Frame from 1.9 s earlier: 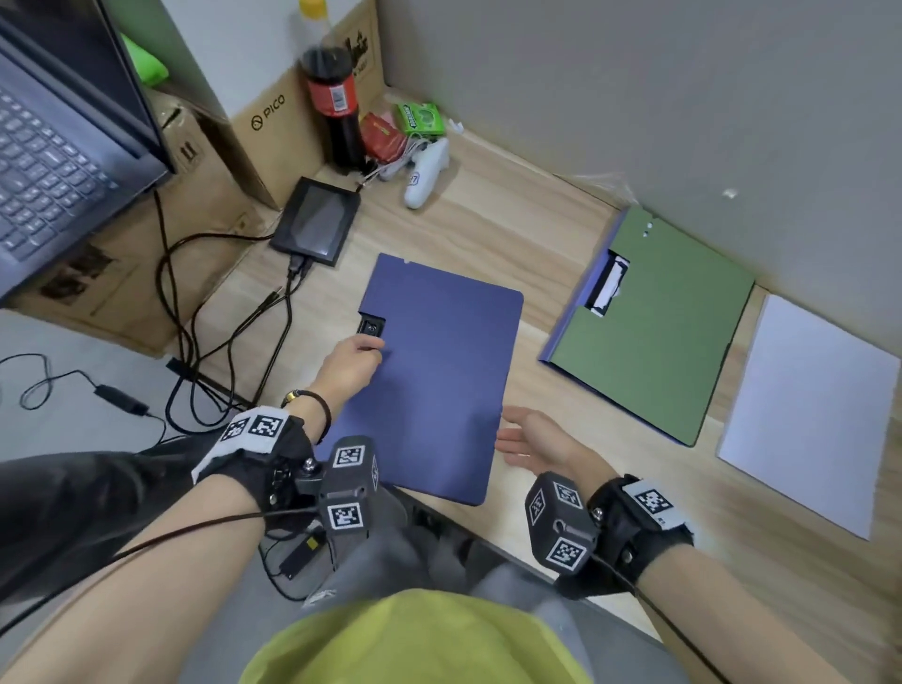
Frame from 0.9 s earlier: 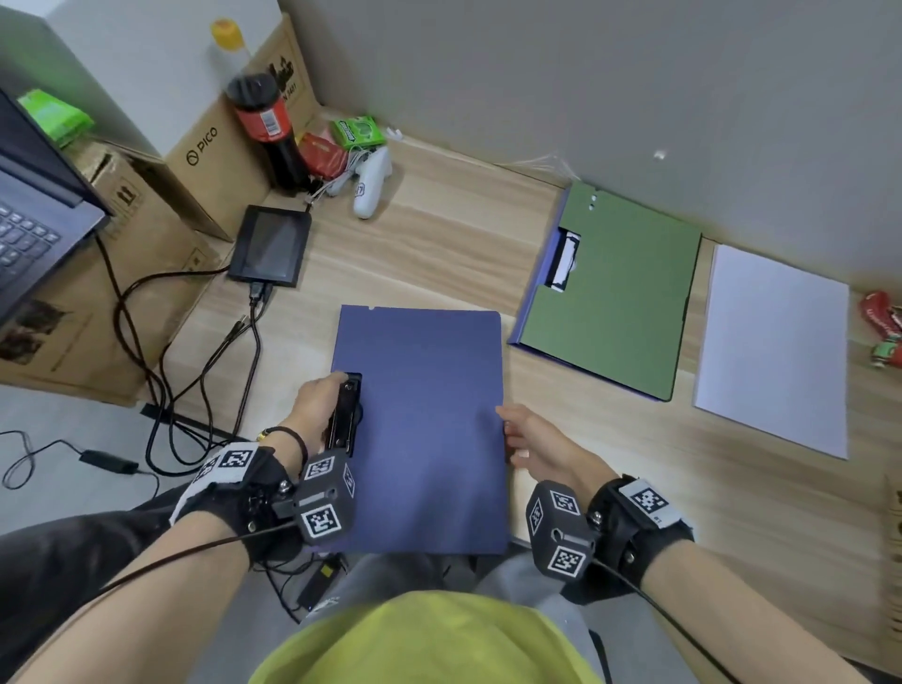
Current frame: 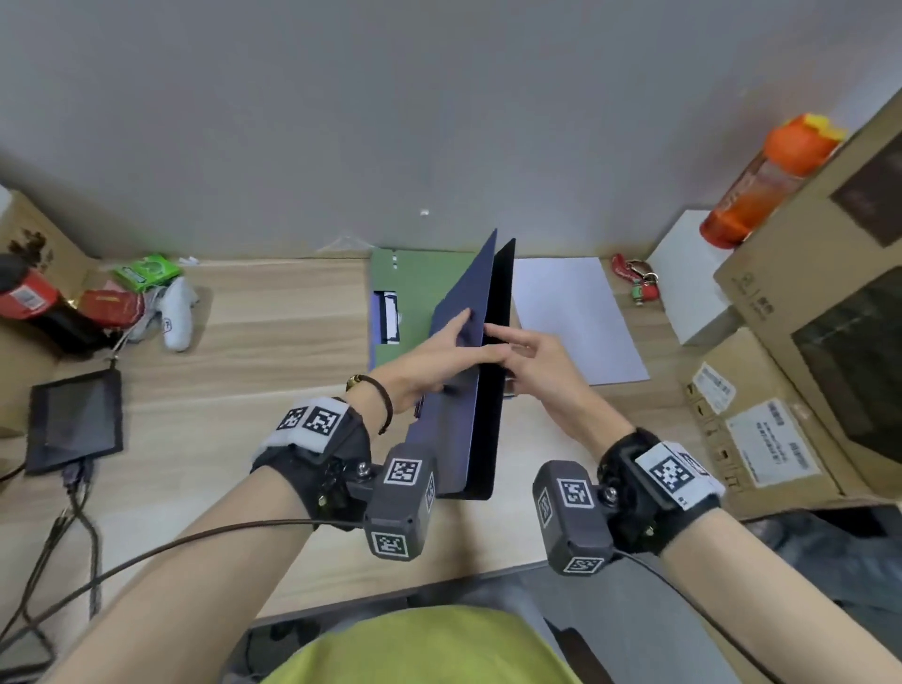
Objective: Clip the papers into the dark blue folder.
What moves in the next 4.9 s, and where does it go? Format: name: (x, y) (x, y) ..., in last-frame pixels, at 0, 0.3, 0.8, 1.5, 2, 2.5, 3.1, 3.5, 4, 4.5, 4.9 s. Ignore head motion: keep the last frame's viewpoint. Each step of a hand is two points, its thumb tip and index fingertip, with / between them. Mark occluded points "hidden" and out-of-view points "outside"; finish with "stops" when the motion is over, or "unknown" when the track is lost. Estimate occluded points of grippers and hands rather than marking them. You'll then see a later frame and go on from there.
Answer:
dark blue folder: (465, 378) (407, 388) (363, 483) (364, 476) (409, 475) stops
stack of white papers: (575, 316) (575, 316) (575, 316) (575, 316) (575, 316) (575, 316) (572, 313) (567, 312) (583, 378) (543, 162) (472, 307)
left hand: (507, 343)/(470, 309) (354, 337)/(377, 315) (217, 477)/(217, 469) (301, 487)/(258, 447) (400, 419)/(406, 394) (523, 371)/(523, 354) (545, 347)/(548, 348) (556, 349)/(548, 337) (532, 398)/(545, 369) (432, 257)/(433, 224) (399, 318)/(407, 308)
right hand: (499, 354)/(478, 326) (536, 367)/(547, 340) (549, 466)/(536, 444) (525, 475)/(515, 459) (542, 453)/(537, 439) (649, 380)/(643, 371) (635, 367)/(630, 349) (635, 376)/(623, 355) (633, 395)/(617, 406) (577, 237)/(581, 204) (519, 336)/(515, 315)

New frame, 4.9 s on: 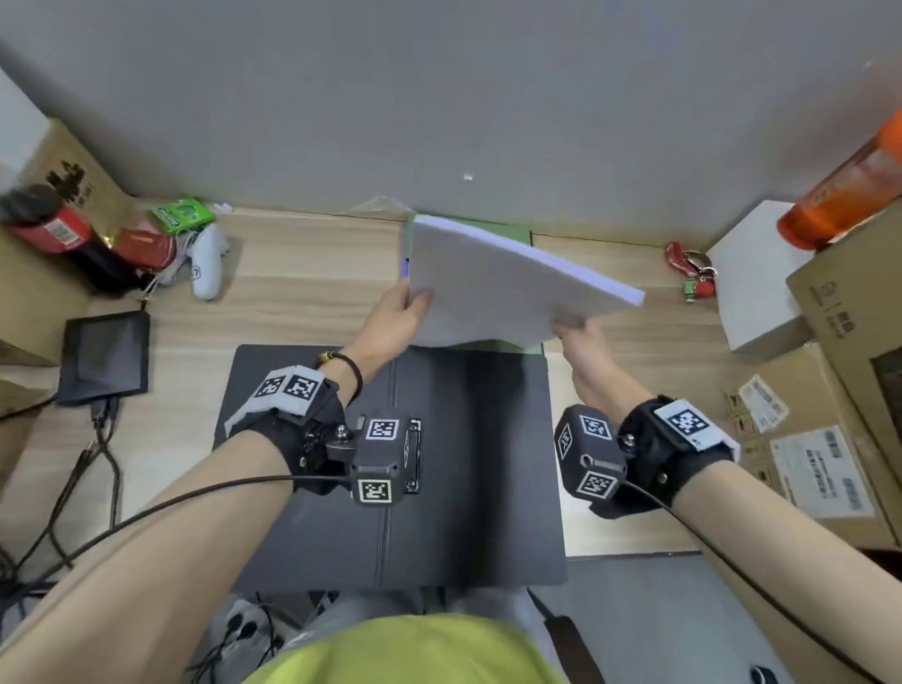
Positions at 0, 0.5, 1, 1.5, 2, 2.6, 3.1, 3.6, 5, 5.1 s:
dark blue folder: (423, 463) (423, 463) (423, 463) (423, 463) (423, 463) (403, 469) (389, 467) (391, 465) (391, 443) (404, 429)
stack of white papers: (507, 286) (507, 289) (502, 460) (497, 470) (497, 463) (498, 459) (480, 447) (476, 442) (470, 425) (478, 413)
left hand: (427, 292)/(437, 282) (429, 278)/(440, 275) (417, 426)/(405, 425) (421, 446)/(393, 427) (421, 441)/(402, 432) (410, 443)/(402, 426) (408, 434)/(397, 418) (412, 434)/(397, 421) (239, 454)/(202, 436) (239, 443)/(215, 418)
right hand: (554, 324)/(553, 301) (560, 316)/(547, 295) (554, 465)/(544, 448) (548, 472)/(535, 448) (551, 464)/(536, 437) (555, 455)/(538, 426) (536, 438)/(518, 415) (530, 432)/(508, 409) (417, 420)/(417, 423) (421, 402)/(423, 406)

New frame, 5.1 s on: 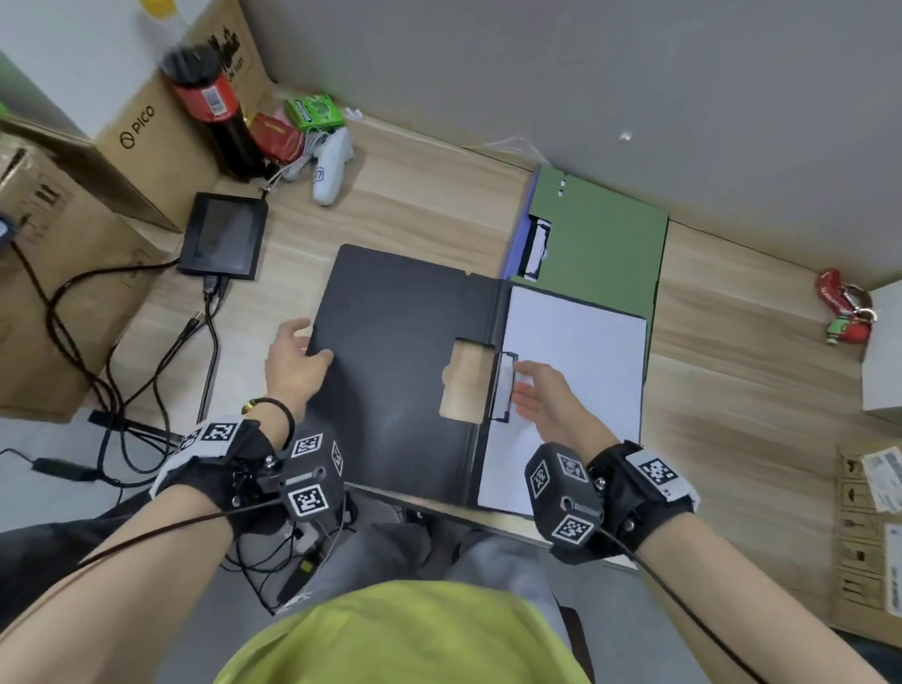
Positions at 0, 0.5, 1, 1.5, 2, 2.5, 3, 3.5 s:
dark blue folder: (489, 388) (506, 338) (604, 362) (579, 361) (589, 312) (593, 275) (591, 266) (596, 268)
stack of white papers: (568, 395) (581, 364) hidden hidden hidden hidden hidden hidden
left hand: (327, 353)/(310, 324) (451, 241)/(467, 188) (620, 318)/(643, 294) (495, 396)/(500, 377) (515, 331)/(501, 314) (503, 320)/(501, 289) (514, 296)/(525, 290) (501, 296)/(502, 291)
right hand: (511, 366)/(510, 370) (567, 314)/(552, 312) (661, 374)/(650, 349) (617, 444)/(630, 431) (625, 419)/(630, 411) (634, 384)/(640, 372) (627, 376)/(629, 356) (650, 343)/(653, 329)

